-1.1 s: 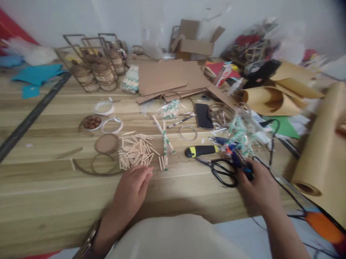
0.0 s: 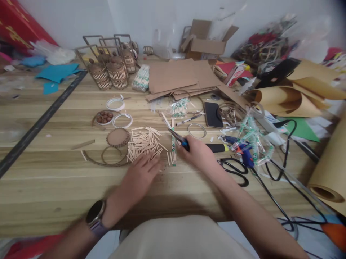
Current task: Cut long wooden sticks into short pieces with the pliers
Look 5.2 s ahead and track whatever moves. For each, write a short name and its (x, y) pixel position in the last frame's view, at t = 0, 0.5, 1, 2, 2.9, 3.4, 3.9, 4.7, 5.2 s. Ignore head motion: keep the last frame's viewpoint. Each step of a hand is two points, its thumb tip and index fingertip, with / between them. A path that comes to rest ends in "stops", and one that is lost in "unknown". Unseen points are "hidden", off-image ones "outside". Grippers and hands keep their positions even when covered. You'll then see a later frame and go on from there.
blue-handled pliers: (183, 142) (175, 132) (184, 137) (193, 145) (228, 153) (204, 155) (186, 166) (190, 153) (185, 161)
clear and green chopstick wrapper: (174, 145) (179, 149) (175, 135) (189, 146) hidden hidden hidden hidden hidden
long wooden stick: hidden hidden (175, 142) (187, 138) (124, 146) (171, 162) (176, 156) (183, 147) (163, 142)
long wooden stick: hidden hidden (176, 139) (189, 135) (132, 144) (184, 167) (184, 147) stops
left hand: (156, 169)/(163, 164) (159, 168)/(167, 165) (170, 157)/(176, 168) (174, 165)/(174, 179) (104, 132)/(111, 133) (164, 139)/(161, 146) (159, 143)/(161, 144) (180, 168)/(184, 178) (174, 157)/(174, 167)
right hand: (180, 145)/(183, 145) (178, 137)/(177, 136) (175, 141)/(177, 144) (183, 144)/(184, 153) (220, 153)/(225, 158) (199, 158)/(202, 159) (183, 168)/(183, 168) (180, 156)/(184, 160) (171, 168)/(175, 158)

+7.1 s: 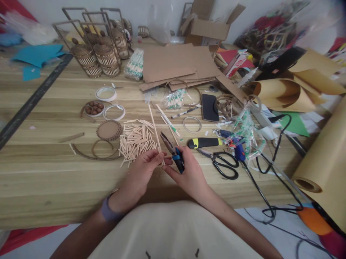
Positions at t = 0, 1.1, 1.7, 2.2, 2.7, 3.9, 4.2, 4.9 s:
blue-handled pliers: (175, 156) (181, 169) (178, 169) stops
long wooden stick: (157, 135) (173, 148) (174, 152) (176, 152) (176, 152) (177, 152) (174, 151) (176, 155)
short wooden stick: (162, 160) (163, 172) stops
left hand: (168, 152)/(168, 158) (171, 169)/(170, 183) (174, 172)/(176, 184) (174, 173)/(177, 182) (174, 174)/(173, 187) (171, 171)/(168, 186) stops
right hand: (165, 164)/(170, 152) (184, 186)/(178, 181) (182, 187)/(177, 183) (184, 190)/(177, 182) (185, 192)/(176, 181) (182, 186)/(174, 181) (182, 189)/(175, 183) (181, 190)/(178, 186)

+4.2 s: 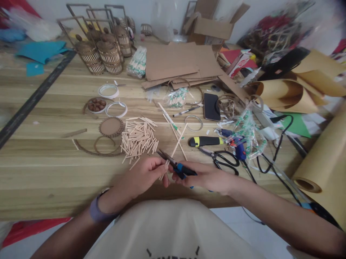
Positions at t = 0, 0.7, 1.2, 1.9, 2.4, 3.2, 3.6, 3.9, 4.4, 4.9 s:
blue-handled pliers: (178, 168) (178, 168) (177, 169) (177, 152) (168, 147) (181, 147) (174, 153) (177, 153) (175, 155) (190, 170)
long wooden stick: (176, 148) (177, 152) (177, 152) (190, 142) (189, 142) (189, 140) (176, 145) (166, 144) (166, 143) (169, 150)
left hand: (170, 166)/(169, 182) (172, 167)/(169, 182) (171, 166)/(165, 181) (163, 161)/(161, 171) (158, 156)/(157, 163) (161, 143)/(162, 147) (174, 162)/(172, 169) (171, 153)/(169, 161) (172, 154)/(171, 160) (168, 164)/(170, 167)
right hand: (183, 185)/(176, 180) (182, 186)/(179, 183) (178, 186)/(174, 179) (174, 156)/(173, 152) (171, 152)/(171, 150) (174, 151)/(176, 149) (170, 160)/(164, 147) (164, 165)/(166, 148) (165, 167)/(167, 152) (188, 182)/(184, 179)

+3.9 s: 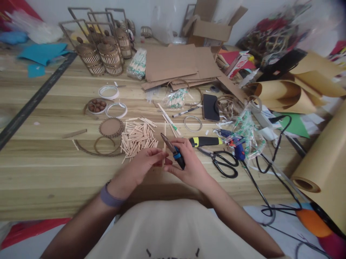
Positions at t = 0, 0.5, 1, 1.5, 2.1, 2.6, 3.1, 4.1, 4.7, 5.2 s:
blue-handled pliers: (176, 153) (175, 155) (189, 169) (181, 168) (181, 169) (182, 171) (181, 170) (180, 169) (186, 152) (173, 150)
long wooden stick: (165, 144) (165, 143) (168, 150) (175, 157) (176, 156) (177, 156) (176, 156) (177, 155) (170, 151) (169, 154)
short wooden stick: hidden hidden (162, 166) (167, 173) (167, 173) (167, 173) (166, 171) (167, 169) hidden hidden
left hand: (170, 153)/(168, 161) (171, 153)/(171, 160) (168, 164)/(170, 167) (175, 171)/(177, 178) (177, 172)/(177, 178) (174, 173)/(177, 181) (173, 168)/(174, 180) (175, 166)/(168, 182) (164, 160)/(162, 173) (160, 159)/(158, 165)
right hand: (163, 165)/(165, 148) (164, 167)/(166, 152) (187, 182)/(183, 179) (181, 183)/(175, 178) (183, 187)/(176, 180) (183, 186)/(178, 181) unknown

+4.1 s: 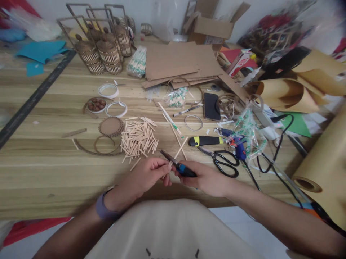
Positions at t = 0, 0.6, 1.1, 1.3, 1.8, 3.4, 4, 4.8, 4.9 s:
blue-handled pliers: (180, 168) (187, 152) (173, 149) (170, 148) (177, 153) (189, 159) (181, 168) stops
long wooden stick: (178, 155) (171, 151) (169, 154) (167, 152) (169, 159) (164, 149) (173, 160) stops
short wooden stick: (167, 169) hidden hidden hidden hidden (160, 158) (165, 169) stops
left hand: (176, 165)/(169, 182) (164, 160)/(162, 173) (160, 159)/(159, 165) (161, 157)/(159, 166) (174, 152)/(170, 163) (168, 153)/(168, 161) (174, 165)/(174, 178) (175, 166)/(172, 182) (175, 166)/(171, 183)
right hand: (182, 183)/(176, 177) (182, 156)/(180, 152) (171, 153)/(172, 150) (172, 152)/(173, 150) (174, 158)/(169, 152) (180, 169)/(178, 161) (178, 180)/(171, 174) (178, 183)/(172, 177) (179, 184)/(174, 178)

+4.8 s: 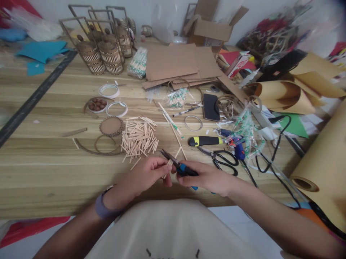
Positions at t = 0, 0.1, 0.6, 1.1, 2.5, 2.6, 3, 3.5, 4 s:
blue-handled pliers: (181, 168) (180, 168) (179, 168) (179, 168) (171, 152) (171, 152) (181, 150) (174, 153) (177, 149)
long wooden stick: (174, 159) (174, 159) (173, 159) (173, 159) (166, 156) (165, 156) (172, 154) hidden hidden
short wooden stick: (167, 168) (166, 168) (165, 167) (166, 166) hidden hidden (163, 155) (164, 162) (164, 158)
left hand: (176, 165)/(172, 181) (175, 165)/(172, 182) (172, 164)/(167, 180) (172, 161)/(169, 178) (157, 159)/(159, 164) (157, 159)/(159, 164) (166, 154)/(164, 167) (171, 156)/(171, 165) (174, 155)/(175, 161)
right hand: (178, 182)/(173, 176) (179, 183)/(174, 178) (175, 179)/(172, 177) (176, 180)/(171, 176) (172, 158)/(171, 155) (171, 157)/(170, 154) (174, 153)/(176, 154) (170, 158)/(167, 155) (171, 152)/(169, 146)

